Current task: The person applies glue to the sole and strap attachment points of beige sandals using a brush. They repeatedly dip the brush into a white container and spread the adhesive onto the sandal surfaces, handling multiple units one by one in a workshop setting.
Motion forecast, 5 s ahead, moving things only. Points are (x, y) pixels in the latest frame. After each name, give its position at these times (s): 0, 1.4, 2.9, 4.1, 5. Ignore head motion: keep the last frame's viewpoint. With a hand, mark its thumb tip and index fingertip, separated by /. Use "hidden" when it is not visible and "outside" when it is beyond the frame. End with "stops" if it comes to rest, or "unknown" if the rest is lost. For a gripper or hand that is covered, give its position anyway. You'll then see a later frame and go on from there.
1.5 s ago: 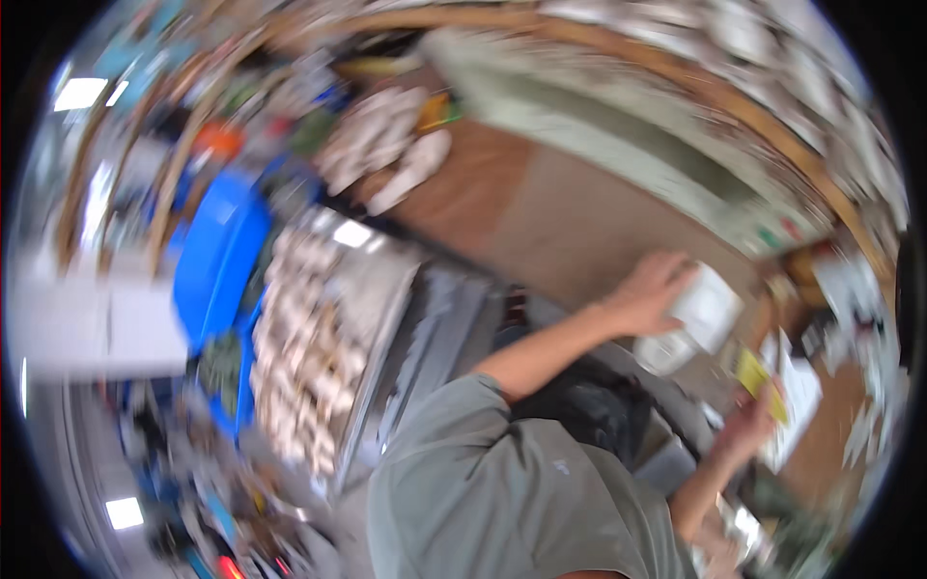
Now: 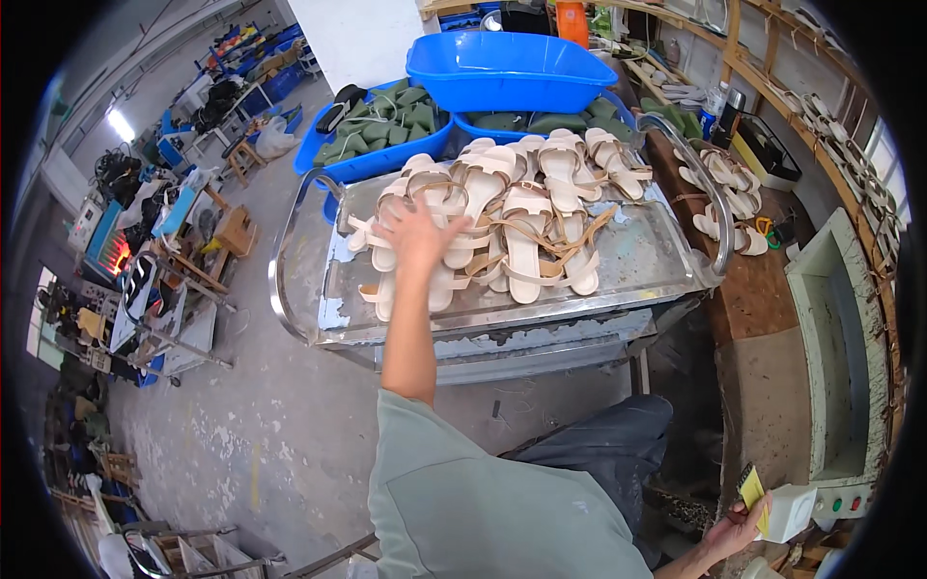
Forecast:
yellow glue brush: (755, 496) (730, 529) (745, 537) (800, 466) (796, 462)
bunch of beige sandals: (413, 220) (420, 84) (787, 352) stops
left hand: (466, 223)/(413, 191) (457, 137)/(394, 100) (519, 429)/(508, 429) (544, 409)/(534, 407) (554, 389)/(555, 393)
right hand: (764, 503)/(768, 488) (738, 535)/(745, 523) (755, 540)/(758, 532) (804, 470)/(808, 466) (801, 464)/(802, 463)

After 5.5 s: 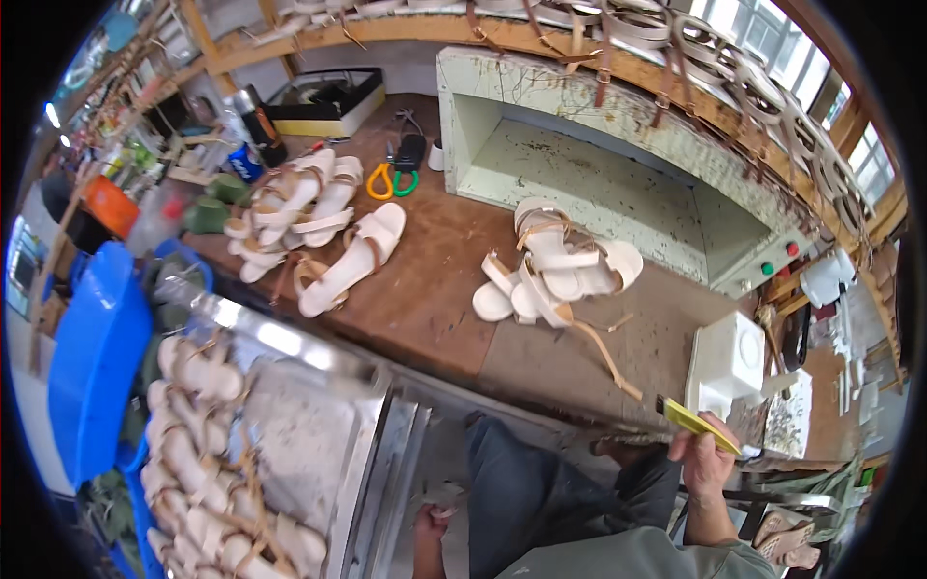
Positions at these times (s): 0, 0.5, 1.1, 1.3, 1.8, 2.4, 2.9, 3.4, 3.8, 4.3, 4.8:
yellow glue brush: (698, 426) (672, 526) (749, 485) (736, 486) (753, 426) (723, 432) (732, 428) (749, 450) (770, 470) (765, 516) (779, 512)
beige sandal with brown strap: (442, 499) (529, 551) (674, 570) (667, 570) (644, 513) (654, 474) (661, 474) (676, 481) (708, 500) (710, 513) (717, 518)
left hand: (429, 503)/(434, 500) outside/(556, 557) (649, 549)/(670, 533) (666, 557)/(679, 543) (641, 486)/(663, 475) (649, 445)/(663, 434) (657, 443)/(669, 436) (676, 448)/(688, 438) (708, 475)/(728, 474) (713, 494)/(726, 481) (723, 507)/(733, 488)
right hand: (703, 437)/(700, 413) (669, 539)/(672, 509) (747, 500)/(749, 466) (734, 499)/(740, 464) (756, 427)/(748, 412) (720, 433)/(721, 425) (729, 427)/(727, 422) (748, 447)/(742, 444) (770, 473)/(772, 461) (764, 524)/(768, 511) (780, 516)/(781, 506)

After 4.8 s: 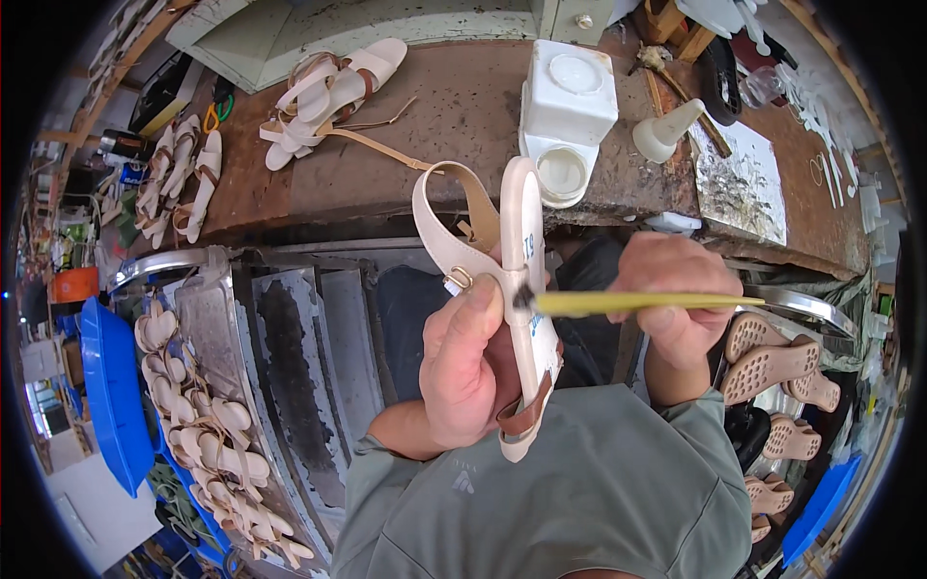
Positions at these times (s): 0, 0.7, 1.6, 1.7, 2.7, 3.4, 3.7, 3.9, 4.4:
yellow glue brush: (637, 303) (630, 347) (643, 407) (649, 394) (644, 260) (610, 274) (689, 269) (606, 326) (625, 444)
beige sandal with brown strap: (521, 307) (532, 308) (520, 318) (518, 319) (431, 271) (406, 269) (399, 330) (389, 335) (385, 325)
left hand: (469, 282)/(530, 254) (474, 274)/(533, 241) (460, 298)/(520, 256) (460, 301)/(520, 257) (353, 259)/(416, 200) (472, 360)/(479, 326) (495, 372)/(507, 350) (499, 372)/(509, 345) (508, 363)/(520, 328)
right hand: (645, 312)/(639, 288) (635, 365)/(637, 339) (647, 425)/(646, 396) (650, 408)/(648, 378) (665, 235)/(645, 229) (586, 270)/(570, 274) (713, 244)/(662, 252) (586, 352)/(577, 320) (616, 466)/(617, 441)

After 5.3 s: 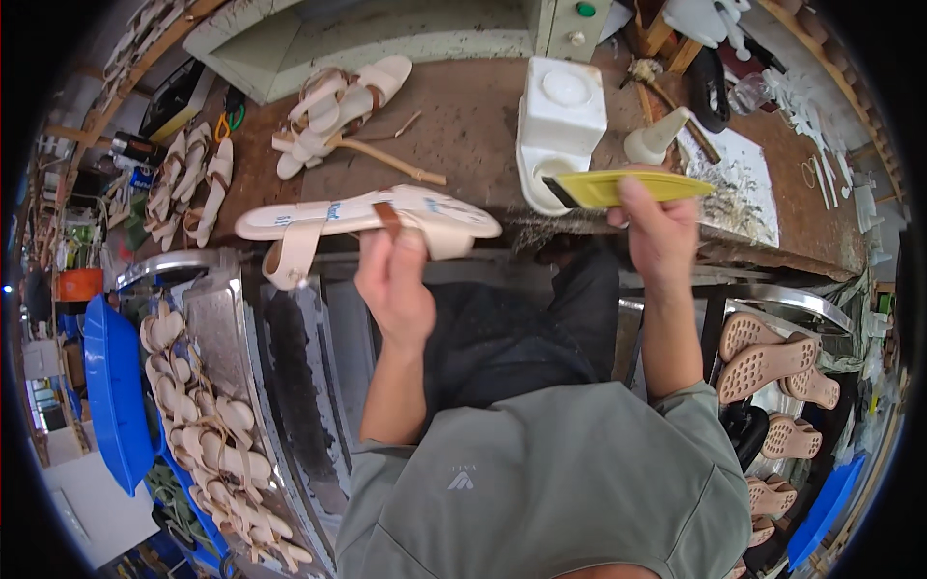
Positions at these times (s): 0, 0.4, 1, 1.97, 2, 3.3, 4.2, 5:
yellow glue brush: (626, 188) (585, 188) (601, 203) (603, 380) (606, 383) (640, 335) (646, 394) (565, 251)
beige sandal with brown strap: (368, 220) (399, 190) (431, 224) (475, 289) (477, 291) (462, 290) (390, 314) (419, 293)
left hand: (405, 236)/(412, 212) (405, 193)/(418, 181) (426, 272)/(446, 217) (466, 372)/(503, 279) (468, 374)/(505, 279) (513, 407)/(517, 387) (408, 384)/(371, 287) (327, 355)/(316, 311)
right hand: (630, 182)/(618, 178) (573, 187)/(572, 184) (599, 190)/(591, 195) (592, 393)/(598, 363) (594, 399)/(602, 368) (636, 360)/(629, 327) (658, 457)/(641, 409) (542, 198)/(535, 225)

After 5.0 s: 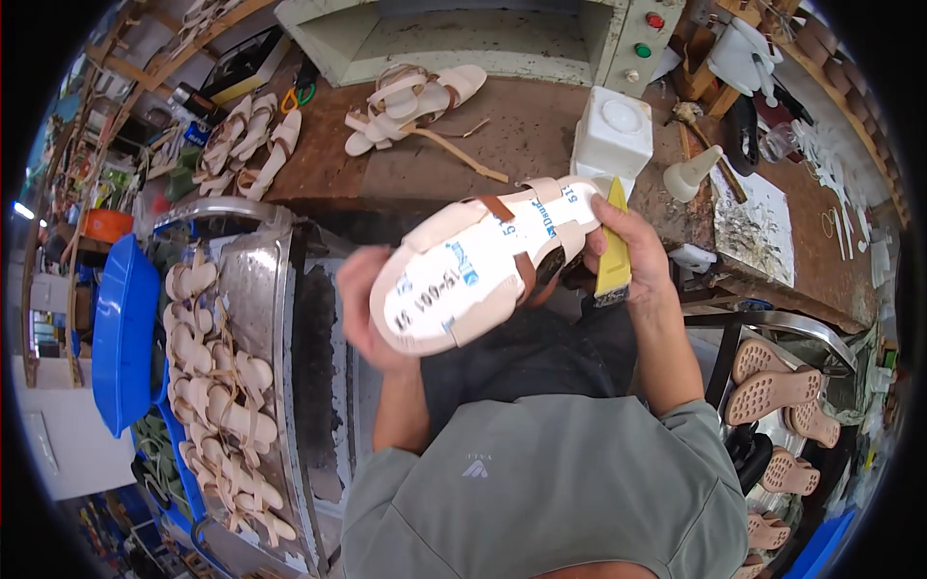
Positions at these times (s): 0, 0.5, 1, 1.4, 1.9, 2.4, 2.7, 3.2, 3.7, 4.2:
yellow glue brush: (614, 246) (660, 205) (627, 217) (632, 210) (622, 310) (666, 360) (678, 336) (666, 345) (650, 326) (664, 308)
beige sandal with brown strap: (490, 258) (481, 252) (530, 252) (542, 245) (540, 256) (558, 280) (559, 286) (544, 275) (525, 278) (517, 291)
left hand: (397, 296)/(388, 260) (454, 286)/(452, 262) (527, 278)/(532, 256) (552, 276)/(567, 254) (556, 301)/(572, 264) (545, 321)/(554, 262) (537, 315)/(539, 264) (554, 319)/(574, 281) (553, 319)/(572, 277) (527, 329)/(528, 300)
right hand: (600, 199)/(592, 220) (657, 200)/(646, 203) (618, 218)/(616, 209) (628, 205)/(621, 206) (616, 346)/(613, 318) (649, 365)/(656, 328) (652, 357)/(659, 330) (646, 380)/(652, 352) (641, 369)/(641, 336) (667, 331)/(660, 305)

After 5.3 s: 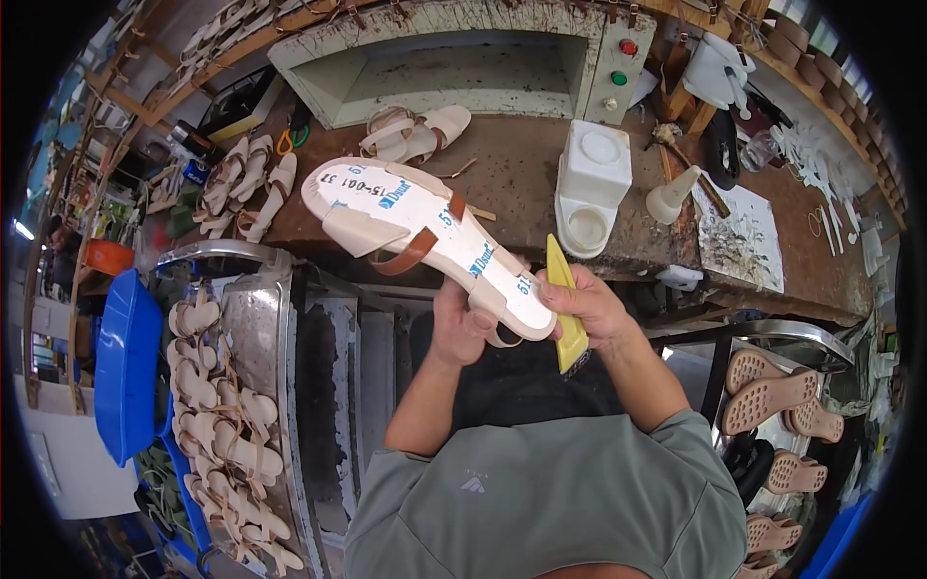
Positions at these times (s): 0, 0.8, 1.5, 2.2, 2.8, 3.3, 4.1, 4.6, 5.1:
yellow glue brush: (565, 307) (614, 240) (627, 239) (621, 299) (636, 351) (641, 393) (655, 350) (645, 315) (606, 364)
beige sandal with brown strap: (432, 242) (480, 250) (524, 242) (536, 267) (543, 277) (535, 276) (534, 279) (526, 284) (504, 297)
left hand: (485, 322)/(499, 251) (483, 287)/(502, 286) (530, 291)/(551, 315) (549, 344)/(556, 364) (554, 366)/(554, 380) (547, 371)/(545, 383) (566, 399)/(547, 398) (557, 396)/(542, 403) (502, 401)/(519, 402)
right hand: (547, 285)/(540, 307) (602, 241)/(601, 235) (618, 243)/(616, 233) (609, 310)/(615, 288) (620, 364)/(628, 342) (621, 408)/(629, 383) (630, 362)/(641, 338) (627, 321)/(638, 299) (579, 377)/(594, 353)

